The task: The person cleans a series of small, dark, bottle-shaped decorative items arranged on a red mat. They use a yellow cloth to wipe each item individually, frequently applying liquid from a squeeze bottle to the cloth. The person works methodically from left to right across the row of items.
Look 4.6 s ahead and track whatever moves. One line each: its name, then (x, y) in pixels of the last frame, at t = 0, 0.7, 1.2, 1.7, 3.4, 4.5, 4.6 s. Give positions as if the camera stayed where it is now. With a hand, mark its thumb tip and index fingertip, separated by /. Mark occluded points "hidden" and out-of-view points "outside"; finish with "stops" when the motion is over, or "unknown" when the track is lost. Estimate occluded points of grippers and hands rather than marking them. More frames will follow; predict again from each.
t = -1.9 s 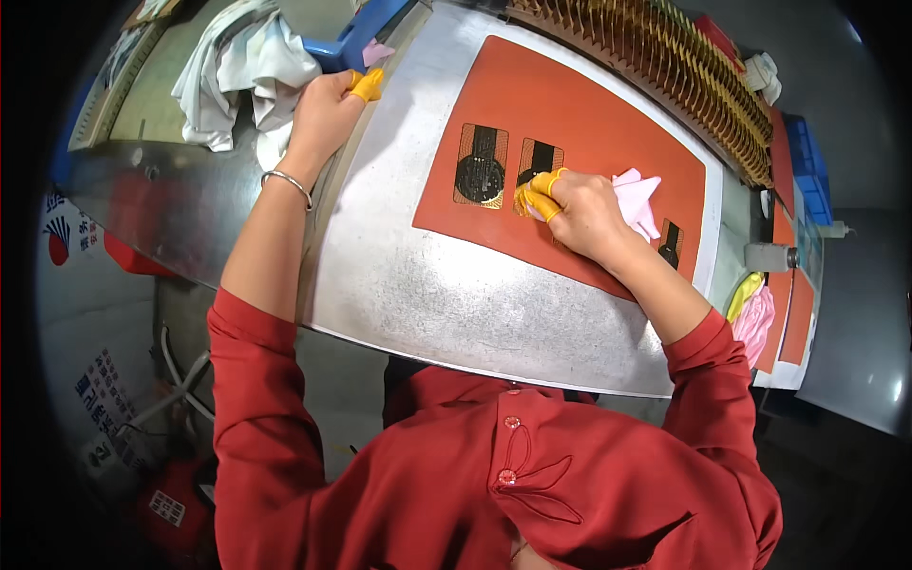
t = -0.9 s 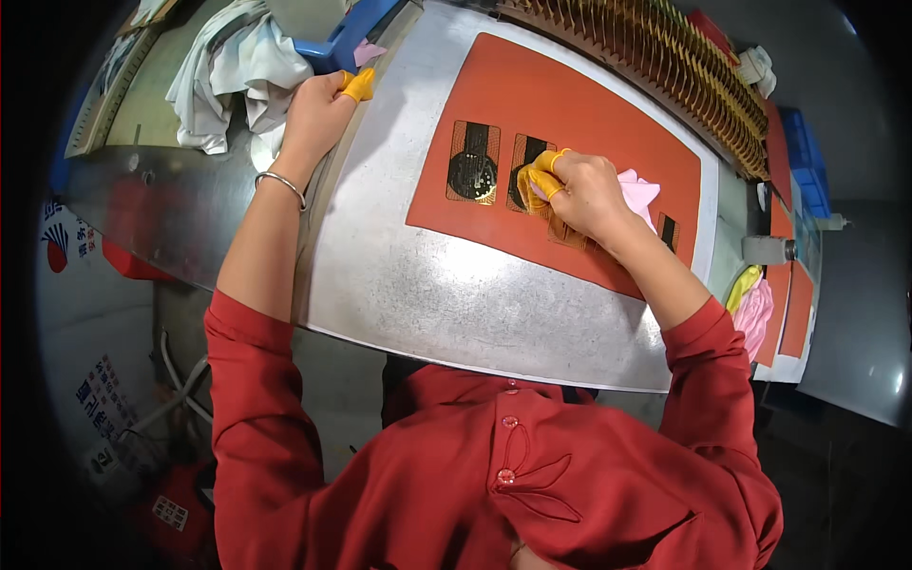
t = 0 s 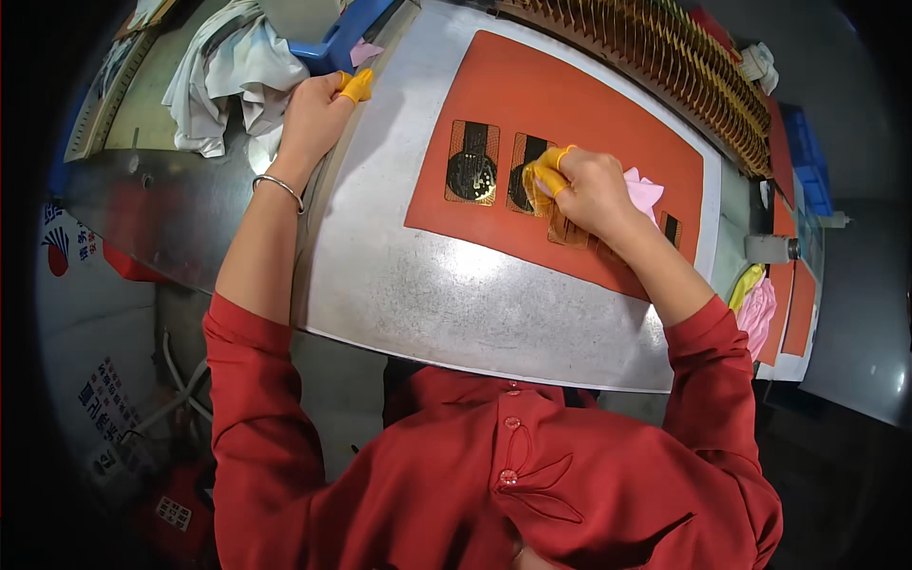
pink wiping cloth: (640, 195) (638, 203) (645, 182) (645, 180) hidden (584, 175) (585, 183)
left hand: (345, 92)/(354, 93) (348, 95)/(355, 97) (354, 90)/(356, 99) (348, 95)/(358, 98) (349, 95)/(357, 96) (367, 87)/(362, 93) (368, 83)/(362, 92)
right hand: (538, 182)/(549, 175) (542, 208)/(547, 200) (543, 140)/(545, 135) (541, 150)/(546, 146) (555, 147)/(551, 139) (478, 219)/(475, 211) (479, 224)/(477, 214)

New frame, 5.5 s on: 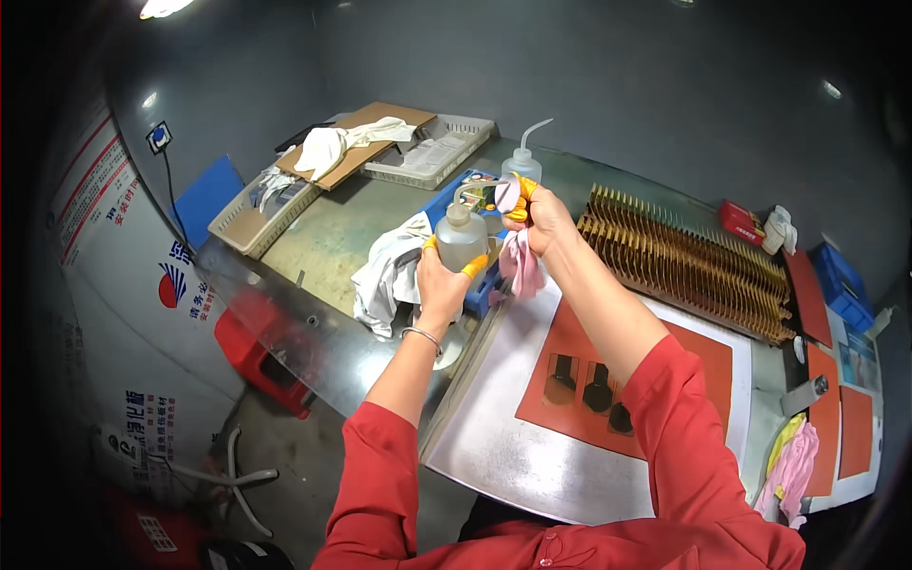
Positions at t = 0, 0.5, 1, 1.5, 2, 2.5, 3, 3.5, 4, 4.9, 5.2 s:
pink wiping cloth: (519, 254) (516, 255) (634, 308) (693, 445) (692, 445) (691, 448) (690, 447) (691, 440) (690, 453) (691, 439) (692, 447)
translucent plastic squeeze bottle: (460, 238) (457, 238) (455, 255) (472, 271) stops
left hand: (481, 258)/(447, 238) (477, 258)/(444, 241) (482, 284)/(444, 253) (527, 319)/(523, 295) (524, 321)/(523, 298) stops
right hand: (516, 183)/(508, 180) (512, 182)/(502, 180) (631, 214)/(629, 231) (626, 420)/(634, 421) (626, 416)/(629, 411) (624, 417)/(629, 415) (625, 414)/(630, 411) (625, 401)/(631, 399) (623, 424)/(627, 421) (623, 411)/(629, 409) (624, 428)/(629, 425)

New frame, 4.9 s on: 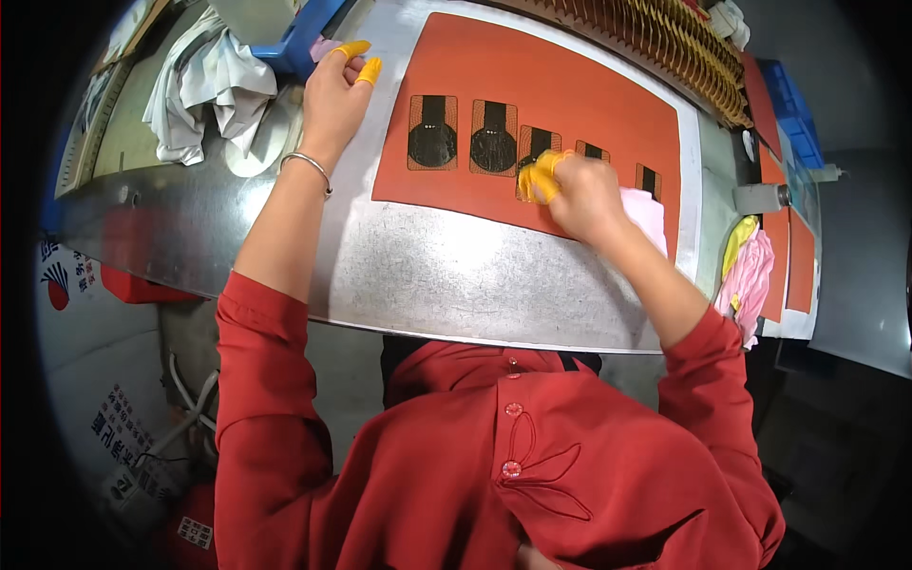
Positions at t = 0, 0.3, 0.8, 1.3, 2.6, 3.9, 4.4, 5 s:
pink wiping cloth: (641, 218) (644, 231) (648, 207) (644, 204) (646, 210) (646, 178) (651, 175) (648, 167)
right hand: (540, 173)/(547, 170) (543, 197)/(550, 193) (550, 157)/(557, 151) (544, 163)/(553, 159) (544, 196)/(549, 190) (548, 139)/(553, 136) (555, 142)/(557, 136) (546, 134)/(552, 127)

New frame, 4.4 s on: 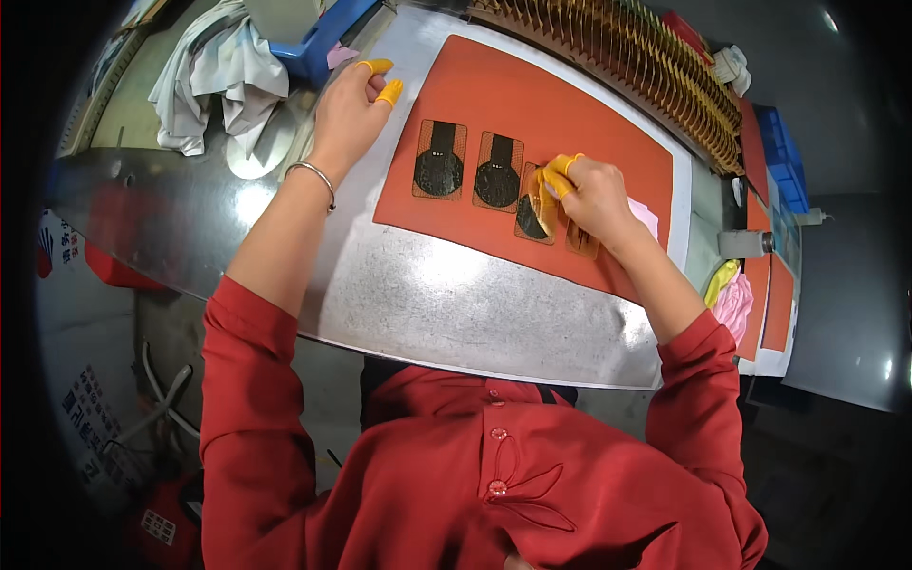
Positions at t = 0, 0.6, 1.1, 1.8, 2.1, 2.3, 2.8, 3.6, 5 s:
pink wiping cloth: (643, 218) (641, 210) (643, 216) (635, 231) (641, 238) (639, 234) (636, 241) outside (725, 162)
translucent plastic squeeze bottle: (285, 16) (285, 16) (285, 16) (285, 16) (285, 16) (285, 16) (285, 16) outside outside
right hand: (554, 178)/(556, 172) (545, 170)/(551, 163) (542, 185)/(546, 178) (538, 222)/(542, 218) (533, 231)/(544, 227) (540, 213)/(546, 207) (535, 224)/(538, 221) outside (729, 74)/(724, 106)

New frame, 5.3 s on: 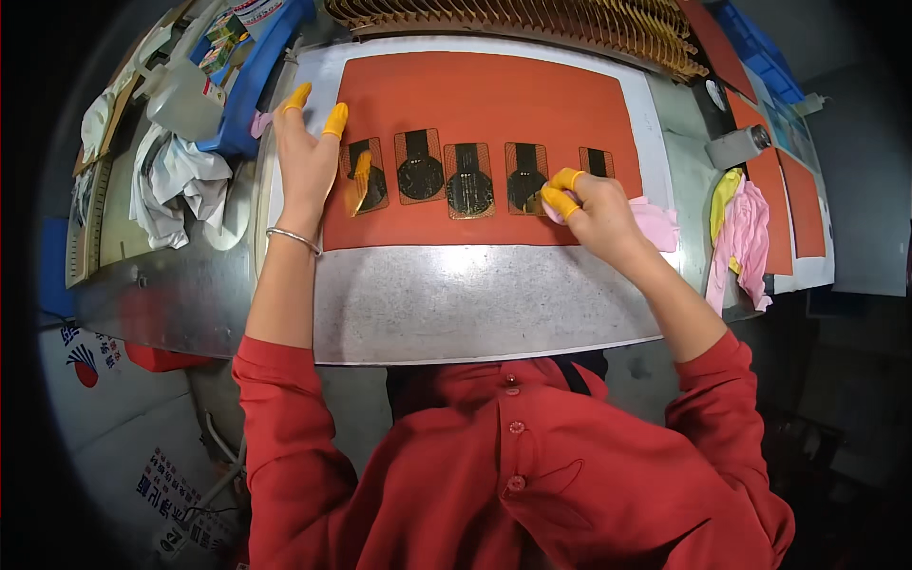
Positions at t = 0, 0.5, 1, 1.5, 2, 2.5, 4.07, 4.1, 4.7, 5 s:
left hand: (335, 110)/(306, 87) (329, 122)/(308, 104) stops
right hand: (550, 194)/(557, 194) (542, 195)/(545, 193) (533, 185)/(540, 183) (530, 173)/(539, 168) (535, 200)/(540, 197) (538, 209)/(543, 205) (544, 184)/(552, 181) (542, 180)/(550, 176) stops

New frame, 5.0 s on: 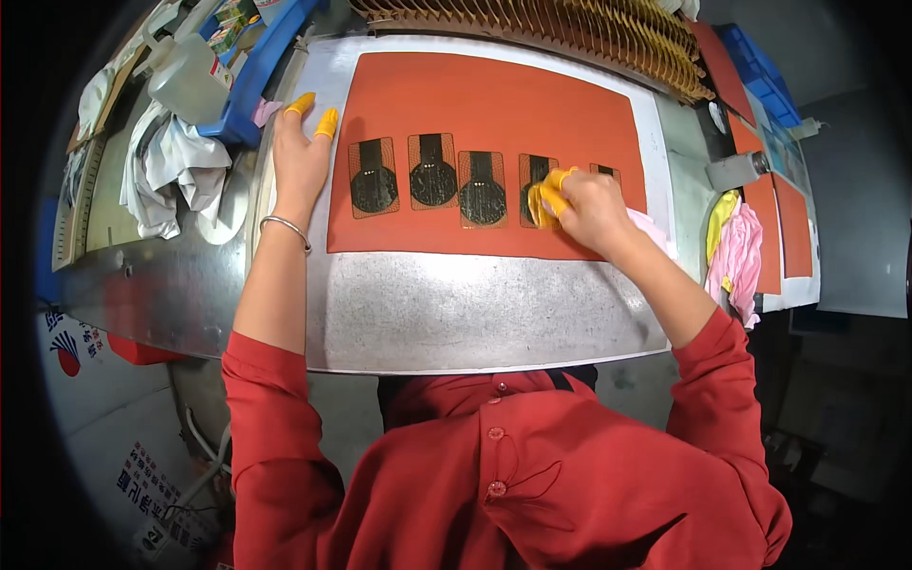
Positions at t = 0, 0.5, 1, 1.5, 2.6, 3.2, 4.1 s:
pink wiping cloth: (647, 229) (640, 198) (642, 198) hidden (641, 189) (644, 214) (641, 187)
right hand: (548, 194)/(555, 189) (544, 162)/(551, 160) (545, 171)/(552, 168) (548, 154)/(548, 149) (541, 177)/(542, 171) (547, 211)/(546, 203) (541, 167)/(540, 161)

